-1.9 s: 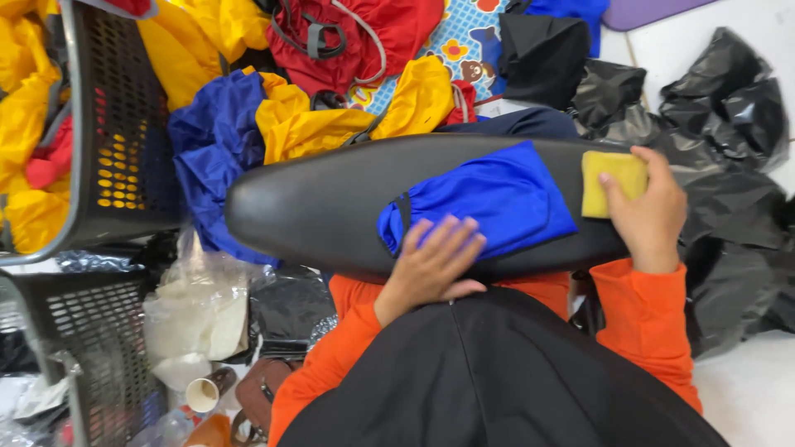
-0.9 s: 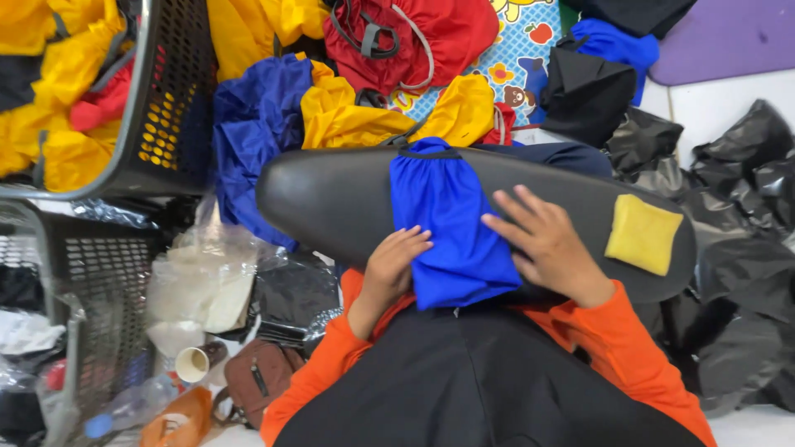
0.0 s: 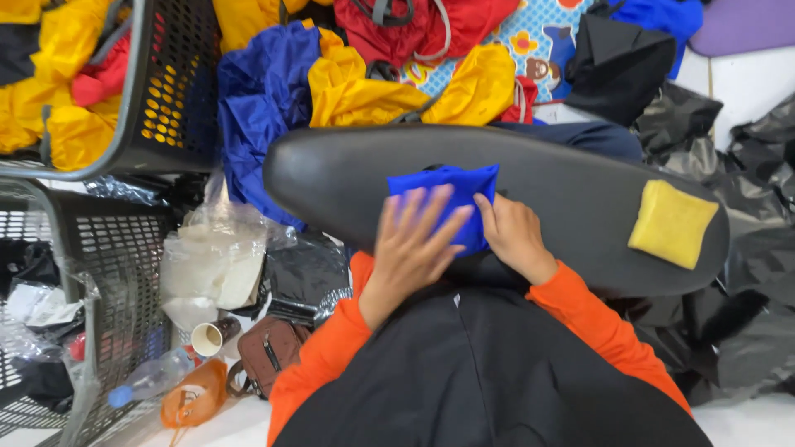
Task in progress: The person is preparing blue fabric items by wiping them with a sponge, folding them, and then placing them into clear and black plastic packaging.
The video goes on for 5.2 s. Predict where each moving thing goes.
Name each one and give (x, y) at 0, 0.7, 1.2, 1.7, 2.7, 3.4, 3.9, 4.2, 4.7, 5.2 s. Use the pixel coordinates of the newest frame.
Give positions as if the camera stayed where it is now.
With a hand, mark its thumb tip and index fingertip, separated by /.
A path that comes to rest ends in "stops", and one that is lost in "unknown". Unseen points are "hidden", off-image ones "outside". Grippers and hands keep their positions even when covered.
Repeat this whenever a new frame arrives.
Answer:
bright blue fabric cover: (447, 206) (465, 199) (462, 198) (461, 196) (490, 202) (475, 215) (462, 213) (475, 214) (465, 207) (458, 214)
yellow sponge: (672, 223) (624, 204) (532, 154) (500, 172) (611, 197) (518, 188) (500, 207) (581, 216) (590, 218) (590, 218)
left hand: (456, 245)/(452, 203) (451, 217)/(438, 177) (452, 221)/(426, 179) (455, 219)/(431, 175) (467, 204)/(470, 211) (476, 259)/(477, 242) (475, 262)/(477, 240) (475, 255)/(475, 234) (462, 248)/(453, 233) (251, 225)/(237, 218)
right hand: (481, 195)/(493, 219) (643, 195)/(647, 186) (526, 135)/(537, 121) (496, 150)/(499, 146) (629, 170)/(629, 168) (526, 171)/(532, 166) (507, 188)/(511, 185) (578, 208)/(588, 189) (465, 244)/(440, 203) (467, 240)/(437, 214)

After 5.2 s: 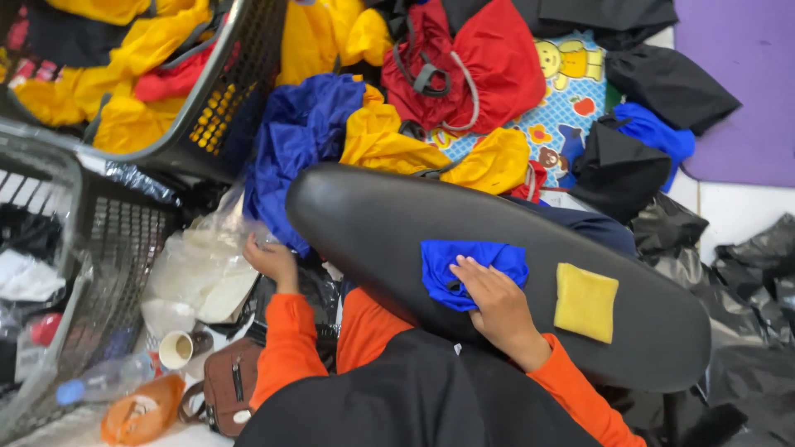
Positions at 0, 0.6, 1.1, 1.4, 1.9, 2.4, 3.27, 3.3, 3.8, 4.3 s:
bright blue fabric cover: (470, 271) (473, 262) (477, 267) (480, 269) (481, 269) (479, 272) (497, 287) (497, 287) (501, 311) (581, 299)
clear plastic bag: (242, 230) (262, 189) (247, 197) (252, 209) (246, 225) (411, 173) (448, 224) (448, 224) (446, 233) (438, 227)
left hand: (264, 241)/(253, 231) (265, 194)/(261, 182) (259, 206)/(261, 202) (262, 222)/(239, 215) (185, 168)/(190, 173) (370, 180)/(360, 178) (368, 227)/(353, 211) (368, 228)/(353, 212) (376, 240)/(381, 232) (398, 251)/(394, 260)
right hand: (473, 298)/(451, 266) (475, 286)/(455, 257) (474, 294)/(460, 264) (476, 293)/(464, 267) (472, 296)/(463, 267) (471, 300)/(462, 267) (502, 316)/(472, 282) (502, 316)/(472, 283) (529, 342)/(488, 312) (599, 318)/(603, 287)

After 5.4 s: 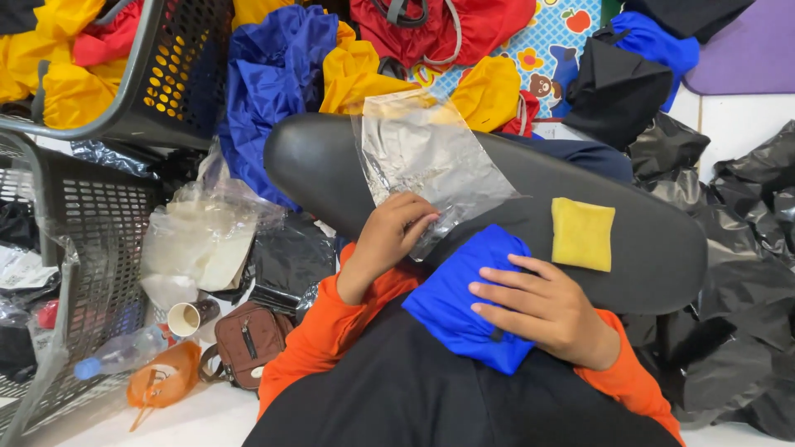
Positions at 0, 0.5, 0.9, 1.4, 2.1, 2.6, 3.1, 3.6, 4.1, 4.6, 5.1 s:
bright blue fabric cover: (475, 298) (585, 308) (589, 252) (491, 196) (506, 266) (559, 229) (601, 235) (470, 284) (474, 241) (473, 231) (457, 244)
clear plastic bag: (425, 164) (447, 160) (383, 145) (406, 170) (397, 175) (387, 172) (406, 176) (410, 174) (405, 158) (393, 158) (392, 158)
left hand: (436, 214)/(440, 214) (419, 191)/(432, 193) (353, 190)/(361, 185) (377, 239)/(332, 218) (350, 172)/(345, 161) (391, 248)/(389, 231) (456, 226)/(450, 225) (445, 218)/(447, 217) (429, 214)/(429, 211) (445, 210)/(452, 197) (450, 203)/(453, 198)
right hand: (504, 329)/(477, 310) (624, 337)/(613, 312) (608, 268)/(608, 253) (519, 199)/(517, 188) (500, 275)/(511, 244) (588, 245)/(595, 230) (638, 252)/(645, 241) (493, 297)/(474, 294) (474, 259)/(458, 246) (448, 258)/(439, 251) (467, 248)/(454, 227)

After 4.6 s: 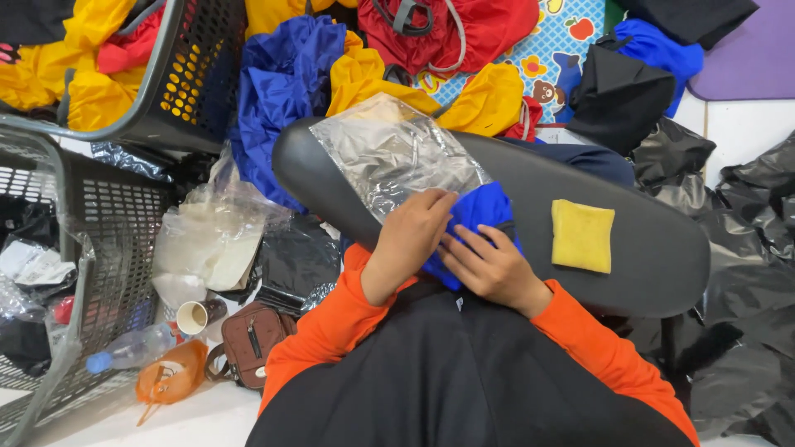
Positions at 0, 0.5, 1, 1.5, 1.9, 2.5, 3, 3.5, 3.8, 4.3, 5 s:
bright blue fabric cover: (475, 230) (459, 243) (453, 238) (419, 219) (404, 194) (387, 171) (380, 165) (374, 152) (379, 156) (377, 160) (402, 170)
clear plastic bag: (397, 159) (397, 160) (391, 162) (386, 167) (377, 162) (380, 173) (386, 181) (386, 177) (393, 182) (400, 190) (421, 199)
left hand: (448, 211)/(454, 198) (453, 204)/(456, 200) (445, 212)/(453, 202) (375, 232)/(399, 234) (398, 238)/(394, 223) (402, 260)/(403, 239) (405, 288)/(415, 272) (401, 291)/(409, 279) (398, 293)/(403, 275) (379, 243)/(395, 237) (389, 243)/(401, 238)
right hand: (449, 257)/(441, 250) (469, 248)/(456, 227) (464, 237)/(450, 223) (446, 233)/(419, 224) (422, 223)/(405, 216) (398, 233)/(375, 205) (387, 251)/(374, 206) (375, 230)/(370, 184) (395, 257)/(383, 210) (478, 218)/(489, 197) (500, 209)/(490, 202)

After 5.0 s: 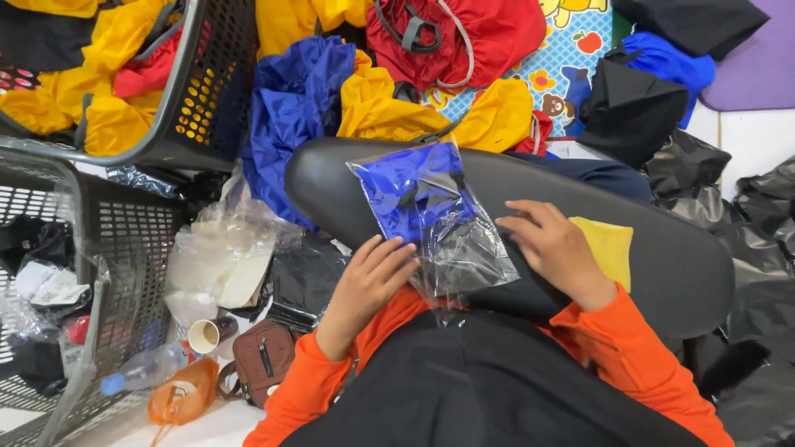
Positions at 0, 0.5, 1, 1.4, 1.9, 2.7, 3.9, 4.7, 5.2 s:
bright blue fabric cover: (416, 192) (429, 196) (505, 140) (474, 214) (472, 223) (475, 218) (474, 205) (478, 216) (490, 242)
clear plastic bag: (435, 221) (446, 226) (511, 177) (476, 243) (472, 233) (476, 218) (474, 205) (478, 216) (490, 242)
left hand: (404, 266)/(416, 261) (400, 263)/(405, 263) (405, 165)/(409, 163) (410, 270)/(416, 268) (412, 262)/(418, 266) (496, 261)/(504, 225) (489, 242)/(493, 199) (435, 253)/(446, 207) (443, 222)/(432, 197)
right hand: (515, 230)/(504, 223) (510, 240)/(507, 243) (596, 167)/(608, 166) (534, 291)/(531, 286) (550, 266)/(537, 276) (537, 244)/(544, 221) (469, 244)/(480, 198) (509, 244)/(506, 229) (560, 220)/(569, 189)

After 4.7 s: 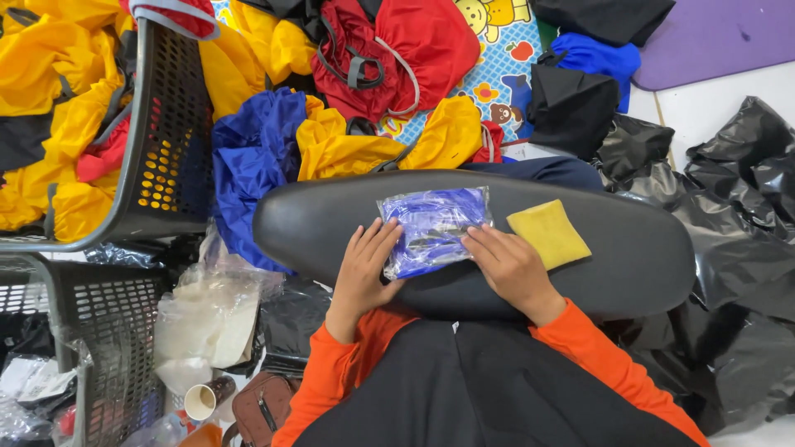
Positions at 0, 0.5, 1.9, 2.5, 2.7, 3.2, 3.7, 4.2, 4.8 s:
bright blue fabric cover: (435, 231) (448, 255) (446, 244) (450, 243) (452, 243) (443, 246) (433, 256) (420, 251) (434, 249)
clear plastic bag: (435, 231) (448, 255) (446, 244) (450, 243) (452, 243) (443, 246) (435, 255) (422, 250) (435, 248)
left hand: (404, 274)/(402, 229) (403, 243)/(389, 221) (449, 251)/(439, 212) (439, 247)/(437, 211) (441, 247)/(438, 212) (414, 271)/(404, 236) (338, 311)/(336, 297) (316, 328)/(301, 320) (281, 322)/(265, 325)
right hand: (469, 253)/(463, 239) (504, 222)/(507, 192) (446, 258)/(439, 221) (439, 279)/(440, 235) (441, 277)/(441, 234) (521, 276)/(522, 251) (428, 299)/(420, 259) (420, 298)/(410, 258) (428, 295)/(417, 257)

